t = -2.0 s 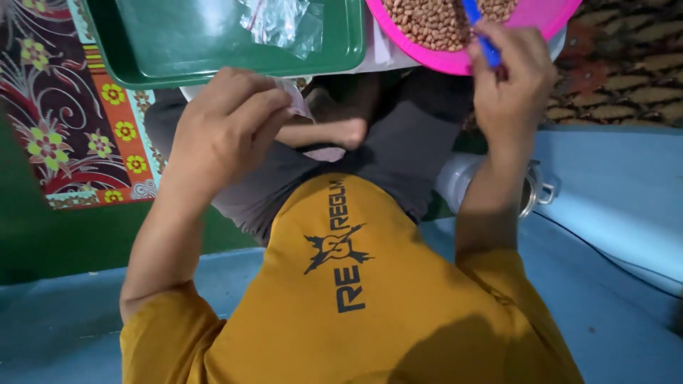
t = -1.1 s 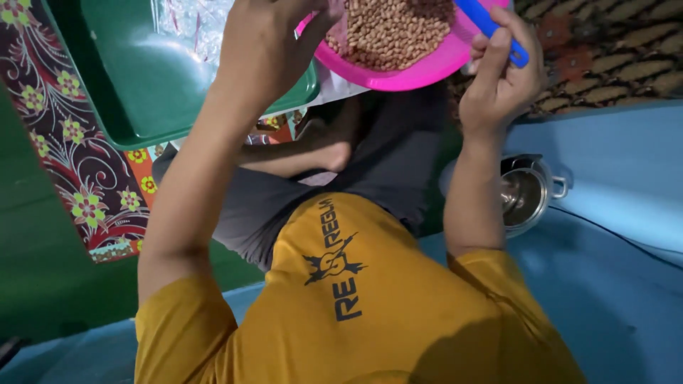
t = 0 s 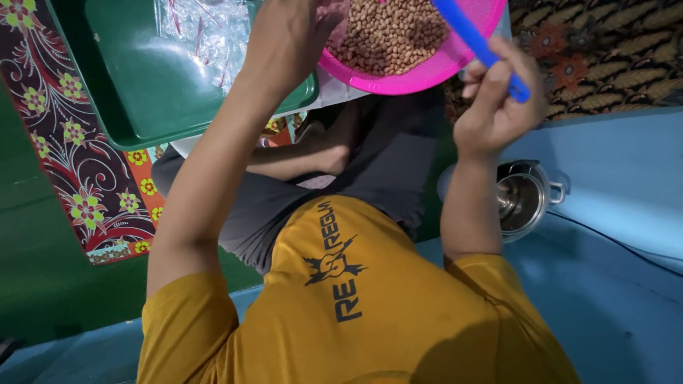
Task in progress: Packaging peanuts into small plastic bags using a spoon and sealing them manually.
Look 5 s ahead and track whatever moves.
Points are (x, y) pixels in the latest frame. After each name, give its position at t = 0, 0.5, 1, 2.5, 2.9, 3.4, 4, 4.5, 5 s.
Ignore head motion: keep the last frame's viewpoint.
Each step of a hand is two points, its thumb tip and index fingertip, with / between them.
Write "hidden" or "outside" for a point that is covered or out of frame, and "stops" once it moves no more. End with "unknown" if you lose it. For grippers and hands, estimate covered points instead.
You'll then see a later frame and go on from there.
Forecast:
blue plastic spoon: (461, 23) (403, 40) (394, 23) (393, 43) stops
small clear zip bag: (335, 19) (336, 22) (337, 44) (380, 94) hidden hidden hidden hidden hidden
small clear zip bag: hidden hidden hidden hidden hidden hidden hidden (223, 70) (297, 150)
left hand: (335, 18)/outside (332, 16)/outside (333, 49)/(320, 40) (315, 160)/(303, 127) (304, 180)/(308, 163) (289, 163)/(293, 149) (251, 80)/(255, 84) (206, 63)/(214, 65) (273, 149)/(283, 150)
right hand: (502, 67)/(495, 42) (428, 95)/(428, 74) (387, 91)/(404, 49) (406, 53)/(414, 47) outside (329, 150)/(319, 145) (325, 172)/(318, 168) (320, 175)/(312, 167) (324, 138)/(325, 135)

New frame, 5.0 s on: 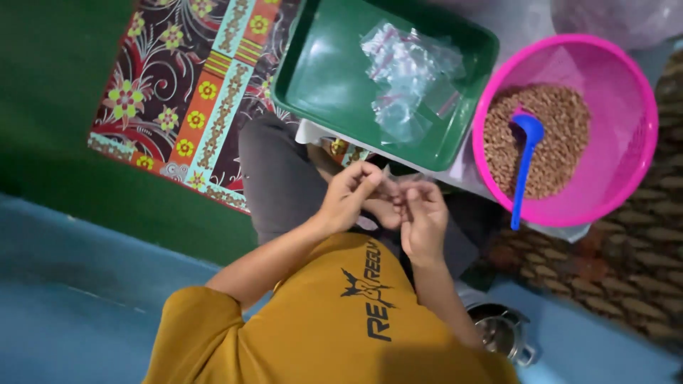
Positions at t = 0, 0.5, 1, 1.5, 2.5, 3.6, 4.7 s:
blue plastic spoon: (524, 167) (524, 167) (524, 167) (524, 167) (534, 155) (592, 167) (569, 164)
small clear zip bag: (391, 186) (382, 207) (394, 195) (381, 196) (394, 199) (501, 132) (507, 123)
left hand: (382, 174)/(387, 180) (376, 201)/(378, 199) (381, 211)/(377, 207) (373, 202)/(368, 198) (388, 204)/(391, 199) (487, 139)/(499, 128) (492, 122)/(512, 97)
right hand: (412, 190)/(413, 187) (392, 205)/(391, 199) (383, 206)/(392, 202) (386, 212)/(390, 210) (506, 196)/(527, 190) (596, 204)/(602, 190) (554, 209)/(568, 197)

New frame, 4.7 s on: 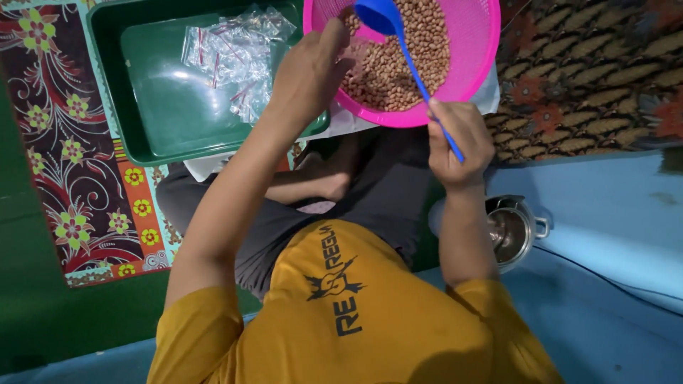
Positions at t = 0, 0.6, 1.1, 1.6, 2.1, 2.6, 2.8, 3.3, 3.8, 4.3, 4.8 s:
blue plastic spoon: (413, 70) (396, 97) stops
small clear zip bag: (356, 58) (352, 152) (332, 185) (322, 194) (397, 154) hidden hidden hidden hidden hidden hidden
small clear zip bag: hidden hidden hidden hidden hidden hidden hidden (245, 105) (286, 160) (293, 183) (295, 176)
left hand: (346, 65)/(341, 33) (358, 182)/(349, 155) (324, 181)/(327, 179) (319, 191)/(323, 190) (278, 135)/(266, 116) (250, 112)/(246, 107) (261, 118)/(248, 99) (244, 108)/(234, 109) (285, 177)/(287, 182) (280, 183)/(280, 177) (282, 185)/(268, 164)
right hand: (427, 119)/(430, 102) (354, 172)/(362, 134) (336, 174)/(338, 180) (325, 185)/(323, 194) (438, 119)/(449, 116) outside (388, 60)/(388, 33) (320, 201)/(316, 200) (293, 182)/(293, 151) (310, 188)/(306, 177) (314, 175)/(311, 163)

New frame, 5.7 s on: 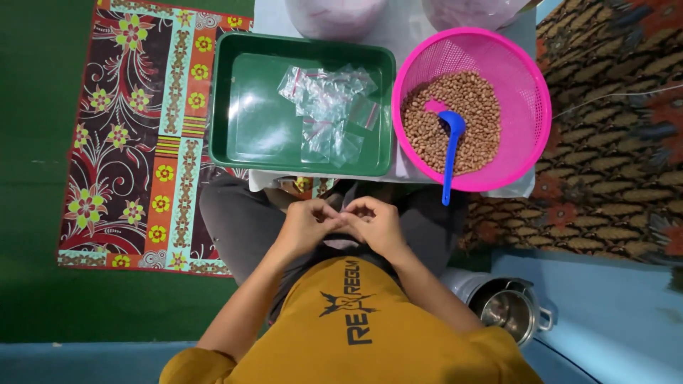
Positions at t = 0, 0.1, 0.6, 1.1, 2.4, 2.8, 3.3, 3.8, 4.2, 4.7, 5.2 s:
blue plastic spoon: (451, 155) (451, 155) (451, 155) (451, 155) (513, 153) (512, 152) (511, 156) (483, 162) (500, 223) (418, 211) (401, 216)
small clear zip bag: (343, 212) (343, 208) (347, 208) (350, 214) (415, 126) (417, 129) (419, 131) (429, 130) (431, 187) (383, 208) (362, 220)
left hand: (340, 225)/(338, 219) (344, 227)/(337, 219) (340, 222)/(340, 221) (343, 223)/(339, 221) (402, 138)/(407, 129) (410, 138)/(410, 134) (419, 133)/(416, 116) (423, 137)/(423, 115) (426, 190)/(417, 181) (377, 206)/(382, 202) (360, 218)/(361, 213)
right hand: (343, 219)/(348, 213) (346, 217)/(346, 212) (353, 219)/(359, 218) (421, 234)/(429, 232) (528, 176)/(525, 162) (530, 175)/(526, 163) (533, 181)/(528, 167) (486, 199)/(494, 187) (459, 210)/(473, 193) (392, 210)/(390, 204) (369, 219)/(369, 215)

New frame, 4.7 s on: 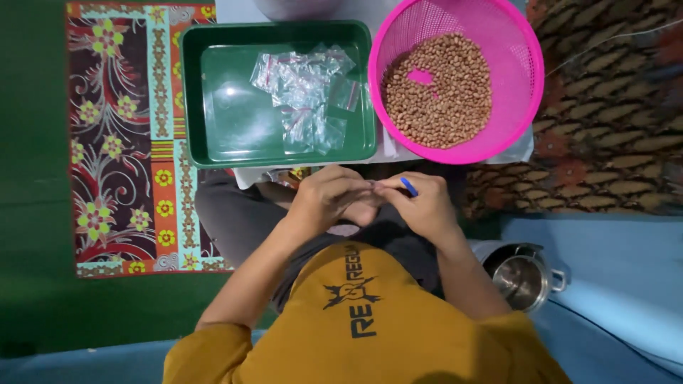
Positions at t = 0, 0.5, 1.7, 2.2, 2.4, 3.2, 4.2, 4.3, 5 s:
blue plastic spoon: (410, 189) (396, 195) (660, 66) (445, 161) (399, 190) (383, 203) (375, 207) (375, 207) (379, 197)
small clear zip bag: (372, 190) (353, 205) hidden hidden hidden hidden hidden hidden hidden
small clear zip bag: hidden hidden hidden (292, 128) (303, 134) (343, 186) (348, 184) stops
left hand: (366, 189)/(371, 184) (351, 203)/(352, 197) (293, 152)/(284, 136) (289, 142)/(282, 141) (301, 153)/(291, 154) (331, 192)/(335, 192) (336, 202)/(334, 198) (339, 203)/(336, 199) (345, 201)/(347, 199)
right hand: (383, 190)/(380, 185) (361, 202)/(360, 198) (682, 76)/(646, 82) (404, 175)/(410, 161) (366, 203)/(367, 179) (350, 187)/(348, 182) (336, 203)/(350, 194) (335, 205)/(349, 195) (354, 203)/(357, 200)

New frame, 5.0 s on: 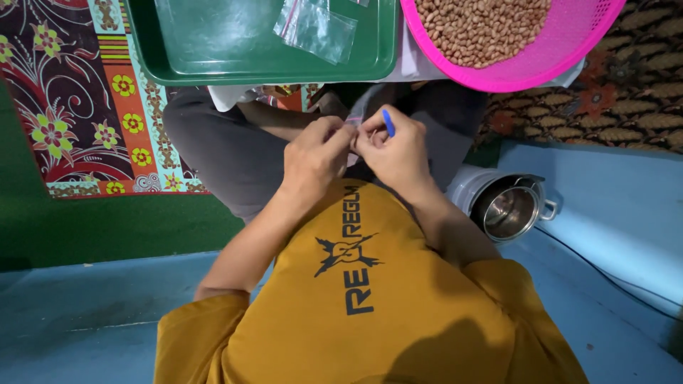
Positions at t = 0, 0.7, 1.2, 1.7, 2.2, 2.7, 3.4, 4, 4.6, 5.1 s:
blue plastic spoon: (390, 126) (541, 114) (519, 28) (550, 20) (561, 28) (513, 32) (524, 19) (527, 17) (534, 17) (538, 18)
small clear zip bag: (360, 112) (354, 102) (366, 8) outside outside outside outside outside outside outside
left hand: (351, 134)/(353, 132) (368, 128)/(346, 109) (340, 20)/(336, 9) outside outside outside outside outside outside outside
right hand: (360, 135)/(364, 132) (655, 97)/(597, 83) (523, 44)/(526, 24) (579, 54)/(574, 30) (589, 66)/(586, 41) (508, 82)/(522, 60) (548, 45)/(546, 24) (539, 42)/(543, 25) (546, 45)/(552, 25) (548, 44)/(554, 25)

